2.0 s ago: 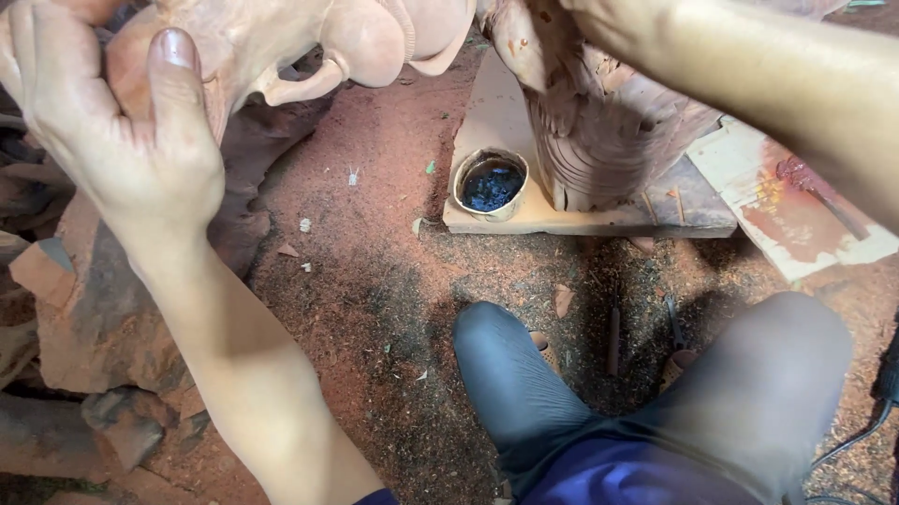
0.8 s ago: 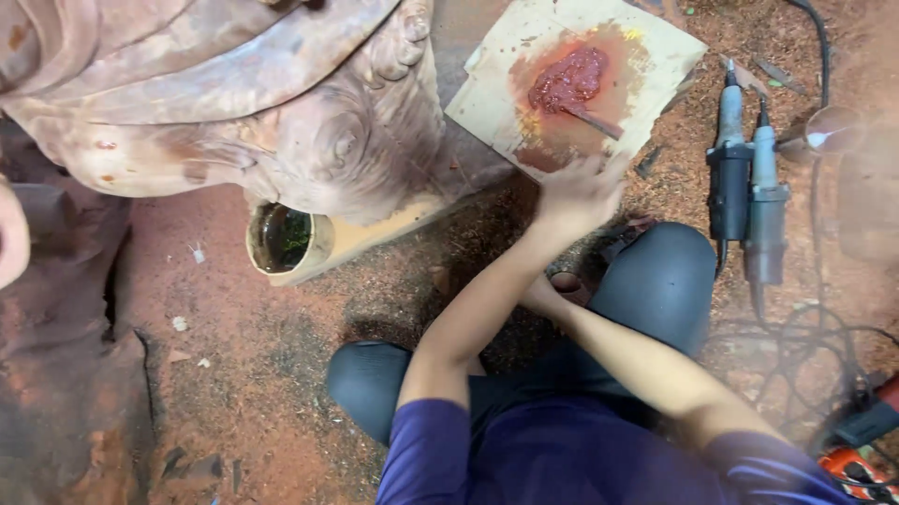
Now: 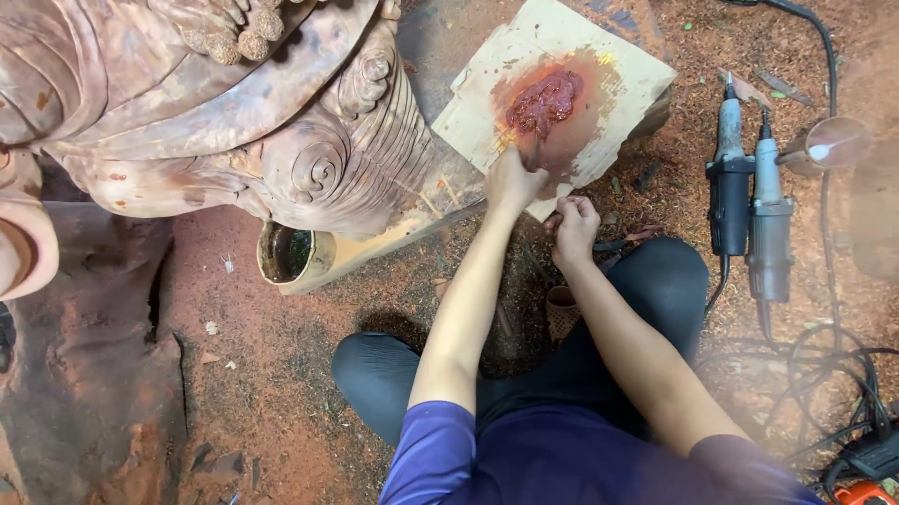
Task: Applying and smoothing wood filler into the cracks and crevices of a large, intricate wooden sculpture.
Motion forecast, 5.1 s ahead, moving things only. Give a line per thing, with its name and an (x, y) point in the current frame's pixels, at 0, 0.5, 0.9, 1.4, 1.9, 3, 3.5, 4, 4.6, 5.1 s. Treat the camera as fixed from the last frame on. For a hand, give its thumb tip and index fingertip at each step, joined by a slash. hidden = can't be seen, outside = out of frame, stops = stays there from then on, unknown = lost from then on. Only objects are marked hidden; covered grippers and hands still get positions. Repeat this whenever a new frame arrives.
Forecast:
narrow putty spatula: (535, 151) (516, 127) (472, 134) (37, 328) hidden hidden hidden hidden outside outside
left hand: (540, 172)/(528, 166) (505, 139)/(505, 134) (462, 148)/(462, 152) (51, 344)/(35, 342) outside outside outside outside outside outside
right hand: (561, 200)/(565, 202) (561, 199)/(562, 202) (563, 202)/(558, 211) (339, 263)/(336, 261) (332, 247)/(339, 246) (57, 201)/outside (268, 270)/(263, 262) (305, 270)/(283, 240) (88, 192)/outside (99, 187)/(103, 192)

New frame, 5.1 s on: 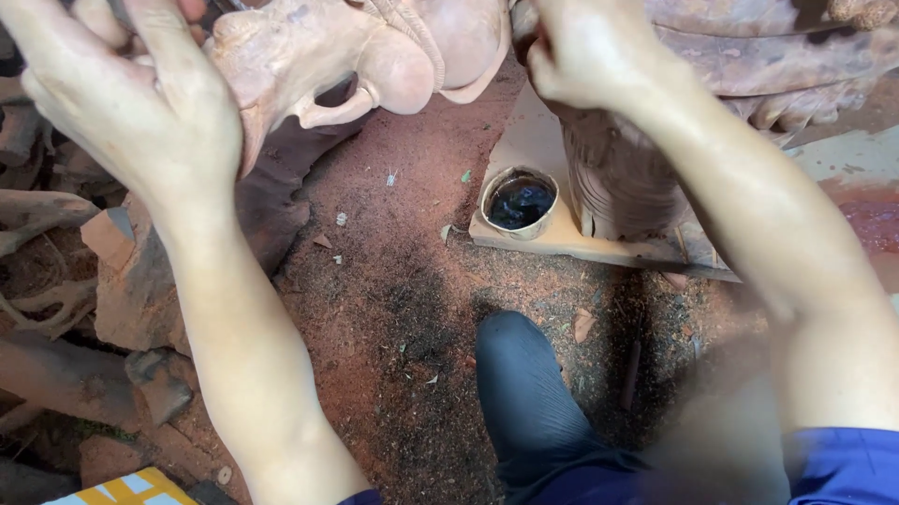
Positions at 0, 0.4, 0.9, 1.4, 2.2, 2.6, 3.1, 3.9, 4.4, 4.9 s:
narrow putty spatula: outside outside outside outside (467, 81) (518, 108) (534, 60) (534, 145) (524, 166) (441, 242)
left hand: outside outside outside outside (440, 94)/(433, 88) (497, 152)/(498, 133) (500, 82)/(508, 72) (497, 144)/(499, 154) (483, 169)/(502, 173) (436, 254)/(428, 256)
right hand: (553, 36)/(538, 42) (523, 69)/outside (508, 66)/outside (526, 67)/outside (550, 172)/(535, 129) (582, 155)/(567, 99) (590, 144)/(578, 59) (588, 145)/(588, 95) (586, 144)/(586, 137) (606, 115)/(593, 68)

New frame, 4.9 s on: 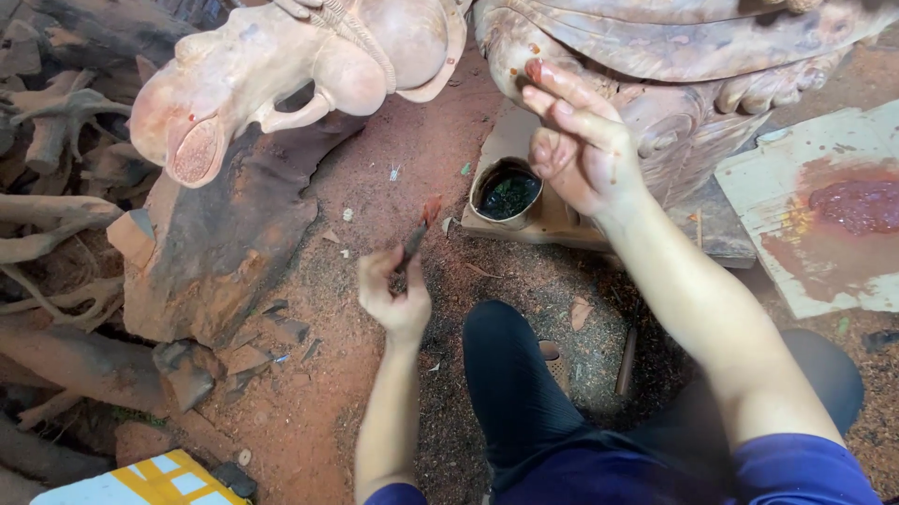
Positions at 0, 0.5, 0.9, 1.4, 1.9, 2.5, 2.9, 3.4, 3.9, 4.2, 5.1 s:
narrow putty spatula: (416, 238) (396, 320) (406, 316) (409, 312) (456, 267) (475, 265) (479, 266) (484, 265) (483, 268) stops
left hand: (413, 251)/(403, 252) (399, 335)/(395, 333) (408, 333)/(404, 332) (413, 328)/(409, 326) (459, 285)/(453, 284) (478, 284)/(471, 283) (480, 285)/(474, 284) (483, 286)/(477, 286) (482, 288)/(476, 287) stops
right hand: (553, 110)/(537, 65) (462, 67)/outside (442, 87)/outside (448, 111)/outside (478, 95)/outside (476, 78)/outside (474, 88)/outside (464, 100)/outside (474, 94)/outside (481, 94)/outside (486, 93)/outside

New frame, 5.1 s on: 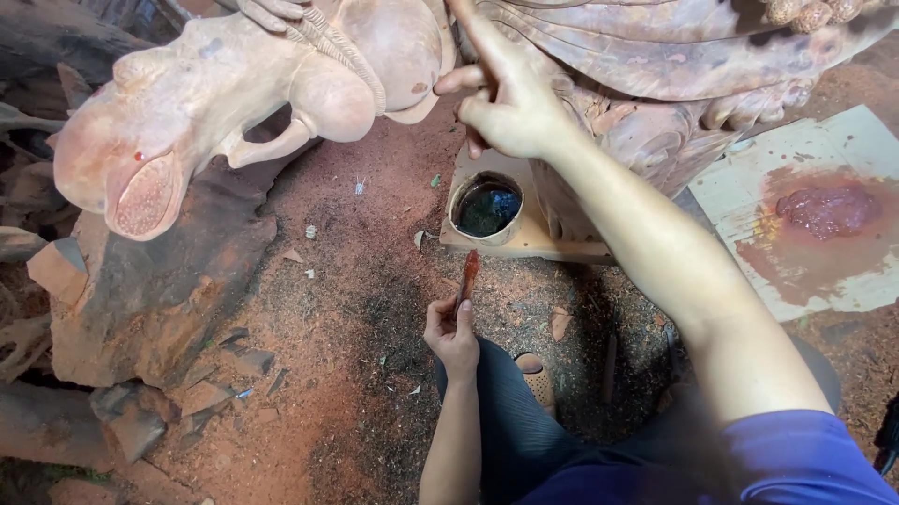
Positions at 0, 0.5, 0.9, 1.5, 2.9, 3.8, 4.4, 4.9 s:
narrow putty spatula: (465, 283) (465, 283) (464, 280) (450, 283) (434, 286) (446, 274) (703, 208) (707, 191)
left hand: (467, 304)/(461, 305) (465, 305)/(460, 304) (463, 303)/(458, 302) (451, 304)/(446, 303) (433, 301)/(428, 300) (443, 291)/(434, 287) (682, 219)/(681, 208) (698, 197)/(694, 191)
right hand: (478, 105)/outside (473, 98)/outside (480, 87)/outside (473, 149)/(458, 122) (461, 202)/(471, 197) (471, 131)/(487, 21) (647, 265)/(668, 249) (633, 268)/(644, 249)

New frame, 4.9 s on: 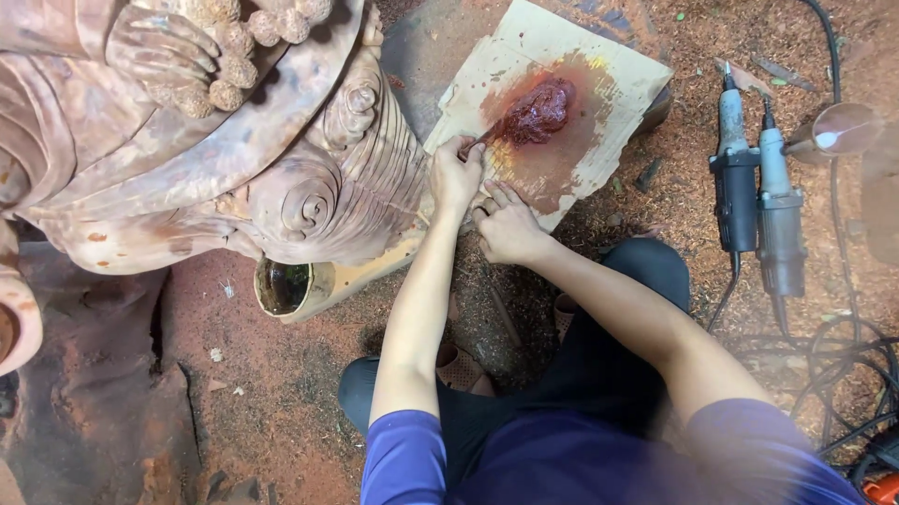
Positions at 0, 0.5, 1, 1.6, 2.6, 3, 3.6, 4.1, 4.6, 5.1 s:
narrow putty spatula: (485, 137) (499, 137) (474, 145) (232, 275) hidden hidden hidden outside outside (322, 337)
left hand: (480, 149)/(476, 144) (495, 152)/(490, 148) (462, 157)/(463, 165) (211, 301)/(219, 298) outside unknown
right hand: (482, 238)/(482, 214) (481, 243)/(488, 223) (481, 240)/(483, 208) (461, 232)/(470, 224) (132, 317)/(60, 250) (101, 338)/(28, 267) (76, 330)/(2, 257) (131, 329)/(14, 248) (118, 309)/outside (99, 303)/(25, 218)

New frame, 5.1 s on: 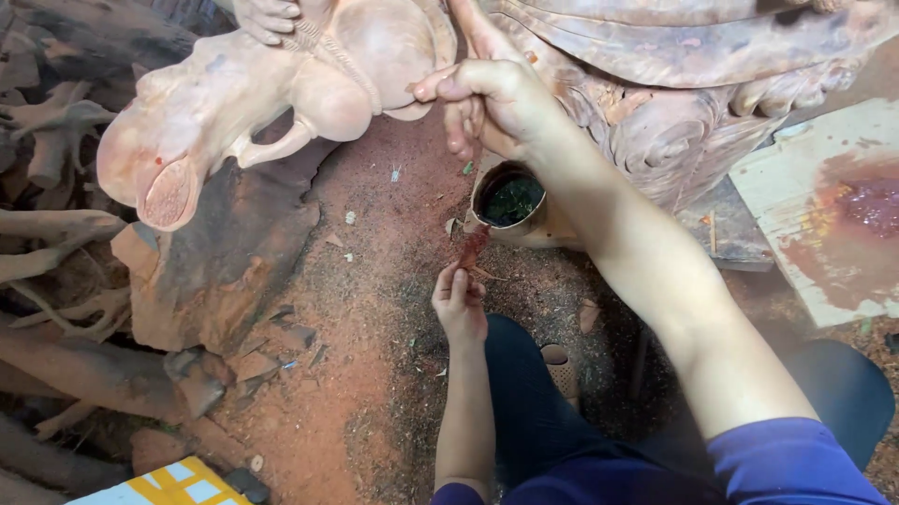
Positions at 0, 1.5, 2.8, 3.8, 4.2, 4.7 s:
narrow putty spatula: (469, 254) (494, 250) (451, 245) (458, 240) stops
left hand: (460, 273)/(457, 264) (483, 263)/(486, 253) (453, 262)/(452, 254) stops
right hand: (454, 91)/outside (461, 93)/outside (486, 190)/(485, 181) (457, 43)/outside (431, 66)/outside (436, 66)/outside

